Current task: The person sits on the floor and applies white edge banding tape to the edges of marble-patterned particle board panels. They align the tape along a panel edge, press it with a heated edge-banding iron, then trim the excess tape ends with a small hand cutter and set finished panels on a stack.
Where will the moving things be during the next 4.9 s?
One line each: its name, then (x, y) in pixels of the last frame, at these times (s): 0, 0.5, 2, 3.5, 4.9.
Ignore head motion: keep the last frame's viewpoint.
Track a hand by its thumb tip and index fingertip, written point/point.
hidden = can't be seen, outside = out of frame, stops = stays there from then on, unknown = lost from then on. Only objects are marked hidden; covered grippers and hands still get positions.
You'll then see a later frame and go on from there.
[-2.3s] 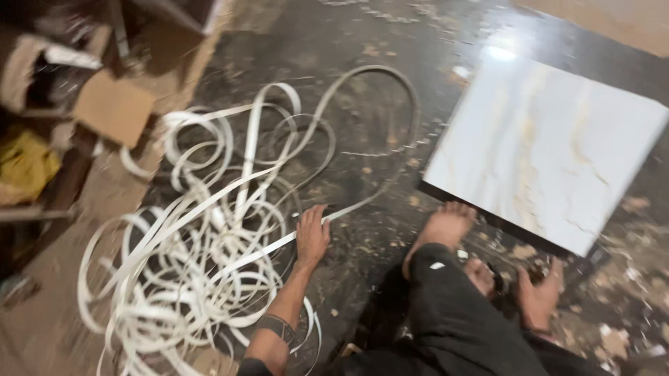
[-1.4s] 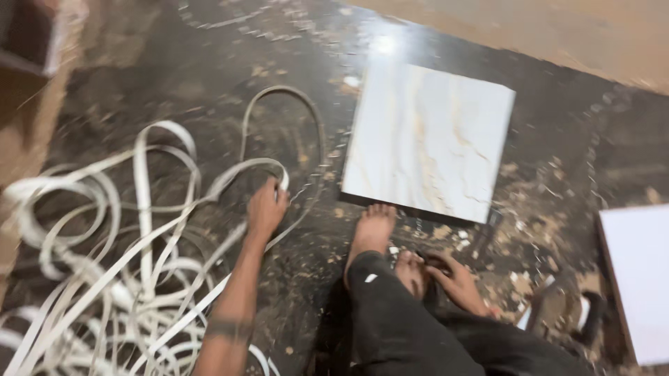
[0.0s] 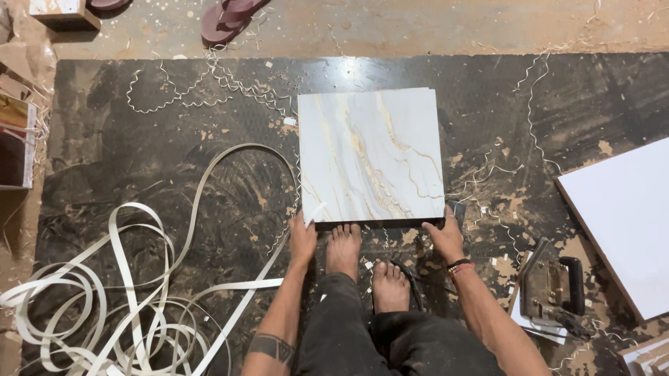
square marble-patterned panel with thin gold veins: (370, 156) (385, 193) (406, 229) (395, 217) (385, 226)
long tangled white edge banding tape: (131, 298) (120, 316) outside (98, 353) (215, 266)
left hand: (313, 213)/(303, 198) (292, 224)/(284, 216) (304, 260)/(297, 239) (315, 212)/(303, 196) (468, 219)/(472, 210)
right hand: (415, 214)/(440, 188) (485, 231)/(499, 208) (395, 222)/(379, 202) (505, 203)/(501, 190) (578, 231)/(568, 231)

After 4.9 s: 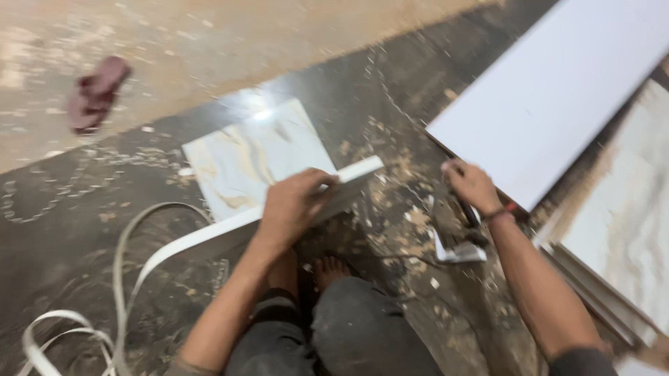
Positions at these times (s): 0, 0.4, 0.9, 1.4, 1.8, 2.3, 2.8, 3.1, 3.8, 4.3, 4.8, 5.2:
square marble-patterned panel with thin gold veins: (274, 221) (267, 228) (266, 229) (275, 225) (257, 232) (248, 243) (272, 230) (266, 236) (261, 239) (277, 230) (273, 230) (267, 232)
long tangled white edge banding tape: (110, 319) (106, 321) (76, 363) outside outside outside outside outside outside outside outside outside
metal electric iron with black handle: (457, 219) (454, 222) (444, 189) (393, 166) (342, 182) (269, 212) (399, 159) (330, 187) (192, 240) (165, 255) (161, 257) (160, 258)
left hand: (334, 187)/(335, 179) (335, 192)/(336, 183) (340, 187)/(339, 183) (342, 183)/(341, 177) (279, 207)/(277, 203) (216, 237)/(212, 235) (215, 234)/(210, 232) (215, 236)/(209, 234) (176, 243)/(174, 230) (197, 226)/(199, 231) (200, 222)/(199, 227) (190, 220)/(193, 223)
right hand: (442, 164)/(441, 168) (445, 186)/(452, 188) (454, 155)/(447, 155) (388, 115)/(399, 110) (329, 130)/(344, 120) (255, 161)/(273, 149) (393, 105)/(409, 105) (316, 133)/(337, 128) (170, 180)/(206, 172) (156, 183)/(192, 178) stops

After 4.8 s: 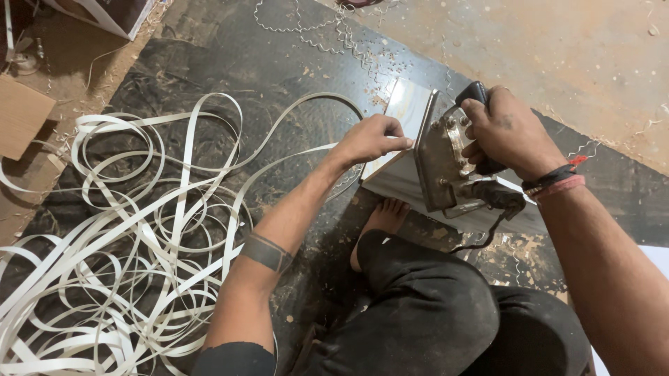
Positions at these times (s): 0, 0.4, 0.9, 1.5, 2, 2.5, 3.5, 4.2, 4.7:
square marble-patterned panel with thin gold veins: (460, 201) (461, 198) (463, 199) (459, 201) (472, 197) (469, 194) (489, 198) stops
long tangled white edge banding tape: (141, 235) (128, 239) (131, 241) (140, 238) (322, 168) stops
metal electric iron with black handle: (455, 155) (454, 154) (456, 153) (458, 154) (470, 162) (616, 237) (548, 325) stops
left hand: (408, 144)/(395, 146) (409, 138)/(400, 140) (412, 131)/(405, 128) (370, 175)/(366, 162) (405, 166)/(404, 147) (389, 164)/(389, 150) (367, 152)/(374, 130) (391, 168)/(390, 146) (400, 165)/(400, 150)
right hand: (467, 101)/(478, 117) (465, 104)/(476, 116) (464, 103)/(476, 114) (465, 103)/(476, 113) (477, 117)/(494, 119) (633, 202)/(635, 214) (603, 250)/(598, 245) (346, 121)/(360, 105) (563, 169)/(544, 178)

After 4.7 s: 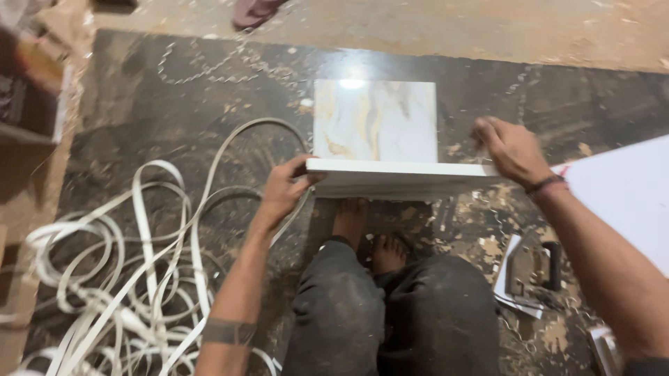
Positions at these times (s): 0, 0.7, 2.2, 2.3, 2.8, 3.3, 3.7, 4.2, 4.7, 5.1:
square marble-patterned panel with thin gold veins: (397, 180) (428, 180) (403, 184) (399, 183) (398, 185) (393, 188) (389, 188) (387, 188) (385, 190) (381, 189)
flat dark cutter blade: hidden hidden (473, 248) (476, 245) (472, 241) (476, 234) (479, 233) (485, 230) (495, 232) (470, 237)
left hand: (323, 173)/(320, 158) (328, 132)/(328, 131) (441, 193)/(478, 170) (448, 191)/(482, 171) (452, 193)/(474, 170) (456, 199)/(480, 175) (460, 198)/(482, 175) (462, 197)/(483, 174) (458, 194)/(478, 173) (442, 192)/(446, 173)
right hand: (480, 119)/(474, 131) (327, 152)/(335, 130) (479, 236)/(468, 220) (486, 239)/(464, 227) (480, 234)/(467, 205) (483, 225)/(470, 200) (486, 223)/(472, 199) (494, 217)/(472, 201) (494, 202)/(478, 215) (484, 215)/(459, 215)

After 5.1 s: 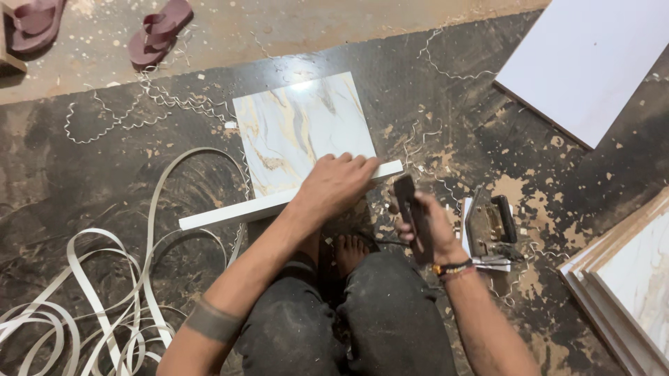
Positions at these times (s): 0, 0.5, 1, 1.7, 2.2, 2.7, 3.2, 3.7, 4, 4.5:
square marble-patterned panel with thin gold veins: (292, 203) (299, 193) (305, 191) (298, 198) (284, 192) (284, 175) (294, 170) (308, 159) (297, 154) (295, 157)
flat dark cutter blade: (413, 217) (419, 204) (415, 182) (375, 211) (368, 208) (406, 170) (414, 215) (395, 203) (394, 196) (401, 190)
left hand: (368, 182)/(366, 162) (209, 225)/(204, 206) (272, 216)/(261, 206) (310, 220)/(309, 193) (307, 142)/(279, 119) (274, 167)/(238, 169) (297, 140)/(264, 144) (319, 116)/(288, 120) (300, 112)/(271, 114) (303, 120)/(269, 125)
right hand: (419, 192)/(397, 198) (421, 196)/(407, 173) (416, 161)/(403, 159) (355, 215)/(355, 204) (349, 215)/(350, 193) (394, 170)/(395, 152) (416, 181)/(410, 170) (398, 181)/(401, 170) (397, 177)/(398, 166) (398, 178)/(396, 165)

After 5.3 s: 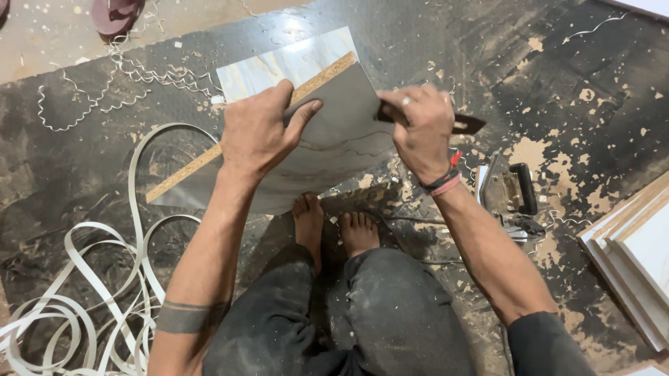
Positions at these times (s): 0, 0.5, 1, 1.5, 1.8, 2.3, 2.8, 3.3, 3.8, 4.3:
square marble-patterned panel with thin gold veins: (293, 148) (291, 151) (279, 155) (290, 171) (308, 174) (316, 175) (485, 149) outside outside hidden
flat dark cutter blade: (434, 118) (450, 44) (427, 149) (379, 187) (395, 198) (407, 213) (497, 261) (659, 296) hidden hidden
left hand: (319, 104)/(283, 109) (324, 106)/(289, 112) (272, 116)/(236, 122) (236, 136)/(194, 107) (255, 230)/(231, 223) (267, 231)/(270, 229) (298, 223)/(305, 211) (300, 216)/(306, 206) (293, 225)/(298, 220) (275, 233)/(272, 221)
right hand: (392, 106)/(381, 96) (445, 30)/(448, 8) (409, 137)/(407, 132) (360, 193)/(356, 175) (372, 179)/(367, 176) (380, 187)/(372, 185) (518, 229)/(506, 214) outside (460, 233)/(443, 246) (326, 188)/(337, 185)

